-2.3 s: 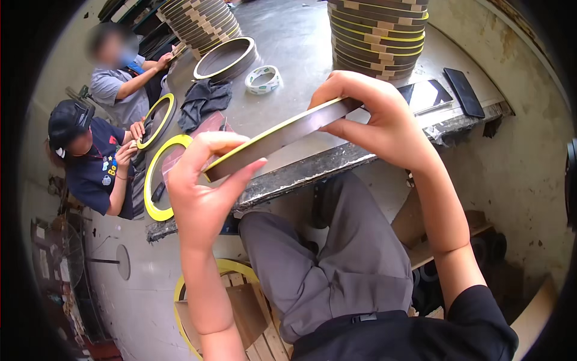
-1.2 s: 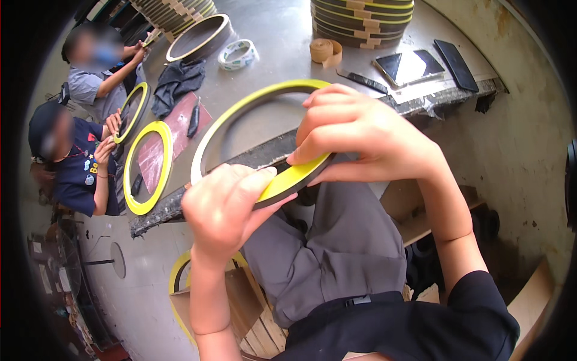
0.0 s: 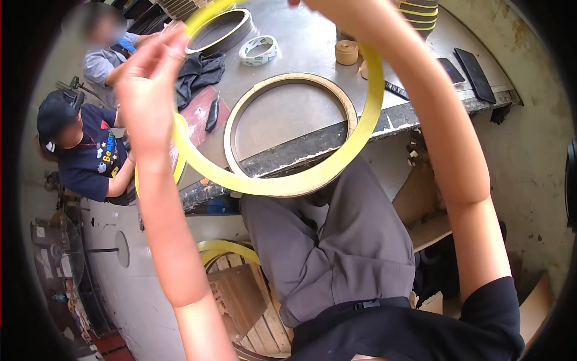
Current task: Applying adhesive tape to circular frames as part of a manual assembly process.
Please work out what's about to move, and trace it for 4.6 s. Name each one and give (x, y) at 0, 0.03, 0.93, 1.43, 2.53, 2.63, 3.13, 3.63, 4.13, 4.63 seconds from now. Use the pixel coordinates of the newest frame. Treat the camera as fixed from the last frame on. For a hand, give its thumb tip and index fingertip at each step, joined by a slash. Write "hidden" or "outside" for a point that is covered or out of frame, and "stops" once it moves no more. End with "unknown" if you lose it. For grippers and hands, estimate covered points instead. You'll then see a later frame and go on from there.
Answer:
flat yellow ring: (278, 88) (276, 99) (288, 138) (239, 82) (289, 130) (287, 131) (288, 138) (282, 144) (278, 140) (276, 138)
left hand: (181, 36)/(181, 28) (190, 52)/(189, 44) (233, 101)/(227, 97) (198, 140)/(179, 132) (221, 157)/(215, 148) (225, 157)/(219, 148) (246, 200)/(247, 178) (236, 205)/(235, 170) (243, 199)/(246, 183) (193, 174)/(185, 164)
right hand: outside (271, 7)/(270, 5) (286, 73)/(285, 67) (310, 35)/(301, 22) (353, 111)/(350, 96) (351, 110)/(348, 94) (348, 106)/(341, 90) (340, 160)/(330, 134) (343, 184)/(331, 169) (340, 182)/(326, 170)

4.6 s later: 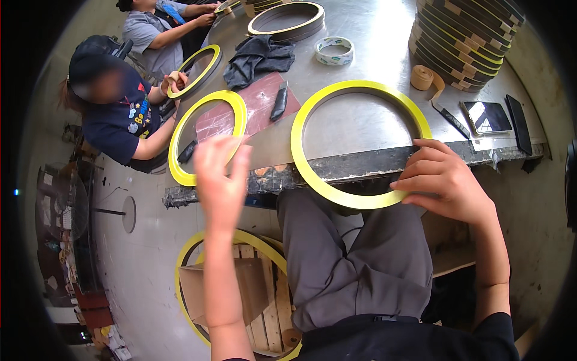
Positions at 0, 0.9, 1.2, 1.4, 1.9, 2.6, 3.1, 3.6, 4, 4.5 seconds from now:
flat yellow ring: (361, 144) (258, 82) (217, 116) (214, 124) stops
flat yellow ring: (207, 138) (116, 140) (133, 142) (139, 150) (290, 86) (368, 154) (372, 150) (355, 147) (356, 147) (374, 146)
left hand: (257, 158)/(250, 144) (80, 194)/(85, 180) (87, 206)/(93, 189) (93, 202)/(99, 185) (181, 107)/(196, 97) (295, 160)/(286, 138) (328, 205)/(341, 186) (298, 115)/(285, 105) (304, 116)/(287, 112) (317, 114)/(295, 104)
right hand: (409, 202)/(401, 188) (286, 111)/(261, 101) (231, 146)/(219, 142) (229, 158)/(218, 145) (373, 72)/(380, 65) (421, 139)/(425, 133) (400, 196)/(395, 184) (405, 158)/(407, 135) (387, 101)/(397, 100) (402, 94)/(411, 89)

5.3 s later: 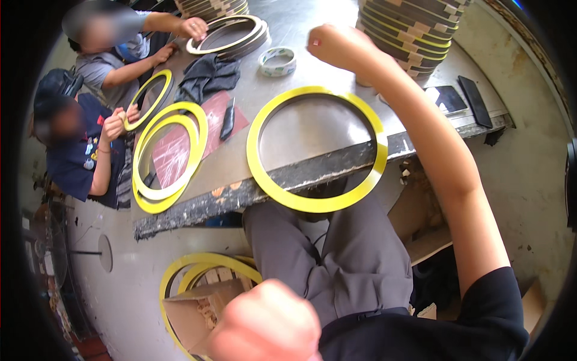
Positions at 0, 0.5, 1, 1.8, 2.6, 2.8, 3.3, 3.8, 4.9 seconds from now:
brown paper tape roll: (365, 79) (371, 71) (362, 71) (372, 264) (338, 231) (346, 204) (342, 225) (329, 264) (324, 283)
left hand: outside (338, 323)/(347, 320) (347, 255)/(360, 247) (350, 255)/(369, 238) (297, 230)/(303, 232) (280, 225)/(287, 226) (233, 222)/(236, 229) (279, 267)/(324, 231) (311, 284)/(310, 266)
right hand: (313, 45)/(317, 47) (379, 83)/(374, 62) (362, 72)/(364, 68) (391, 276)/(377, 256) (343, 262)/(344, 231) (349, 233)/(368, 177) (355, 241)/(342, 192) (350, 277)/(353, 242) (347, 289)/(343, 277)

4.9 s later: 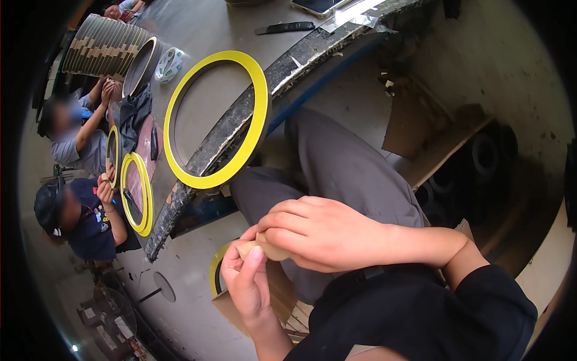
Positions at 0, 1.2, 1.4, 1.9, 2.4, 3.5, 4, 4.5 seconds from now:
dark circular frame with tan rim: (216, 120) (216, 120) (216, 121) (224, 112) (225, 112) (233, 110) (235, 107) (237, 113)
flat yellow ring: (215, 119) (215, 119) (215, 121) (223, 111) (224, 111) (231, 108) (233, 105) (235, 112)
brown paper tape roll: (273, 247) (278, 179) (264, 182) (282, 157) (259, 148) (264, 152) (268, 149) (282, 161)
left hand: (253, 254)/(255, 234) (224, 193)/(206, 172) (228, 198)/(211, 173) (251, 171)/(238, 160) (257, 172)/(240, 158) (237, 145)/(232, 137) (243, 142)/(240, 132) (256, 145)/(254, 139)
right hand: (292, 250)/(272, 240) (277, 189)/(258, 171) (269, 191)/(247, 164) (281, 167)/(260, 144) (263, 164)/(250, 132) (250, 163)/(259, 132) (251, 159)/(259, 130) (266, 170)/(269, 139)

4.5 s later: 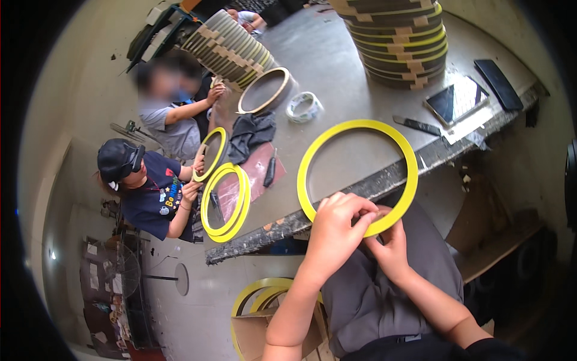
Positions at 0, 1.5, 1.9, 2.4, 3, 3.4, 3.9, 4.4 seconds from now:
brown paper tape roll: (382, 233) (365, 273) (351, 278) (349, 287) (373, 263) (376, 226) (367, 216) (369, 224)
left hand: (372, 215)/(371, 209) (347, 277)/(358, 270) (339, 277)/(349, 271) (333, 281)/(341, 271) (346, 273)/(336, 267) (346, 226)/(347, 212) (350, 210)/(348, 202) (348, 207)/(343, 206)
right hand: (363, 234)/(374, 210) (362, 282)/(359, 266) (350, 286)/(341, 266) (350, 295)/(340, 274) (377, 271)/(373, 250) (378, 229)/(377, 210) (368, 228)/(365, 201) (351, 236)/(373, 206)

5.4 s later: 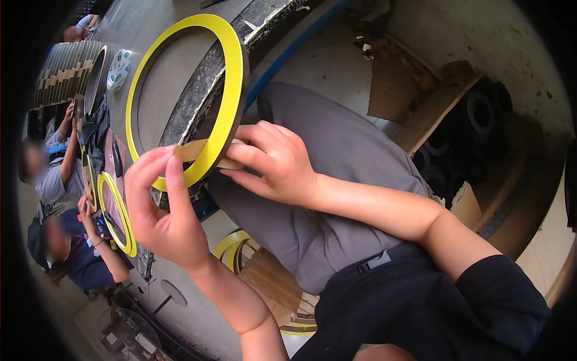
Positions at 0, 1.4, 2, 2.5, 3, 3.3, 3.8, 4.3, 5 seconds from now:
dark circular frame with tan rim: (188, 103) (188, 104) (188, 105) (190, 105) (190, 110) (187, 117) (189, 120) (192, 119) (201, 113)
flat yellow ring: (185, 102) (185, 103) (185, 104) (189, 105) (189, 110) (185, 117) (188, 120) (191, 119) (199, 114)
brown paper tape roll: (231, 155) (242, 157) (250, 172) (266, 196) (218, 174) (201, 174) (180, 160) (196, 143) hidden
left hand: (177, 159)/(172, 158) (221, 158)/(211, 151) (222, 156)/(212, 156) (229, 157)/(214, 159) (228, 163)/(203, 163) (230, 161)/(181, 168) (238, 160)/(181, 167) (243, 162)/(187, 186) (232, 189)/(202, 150)
right hand: (230, 169)/(222, 146) (250, 169)/(239, 157) (257, 183)/(235, 165) (260, 200)/(243, 176) (214, 203)/(206, 138) (197, 229)/(204, 133) (129, 189)/(210, 113) (152, 131)/(207, 116) (160, 137)/(216, 122)

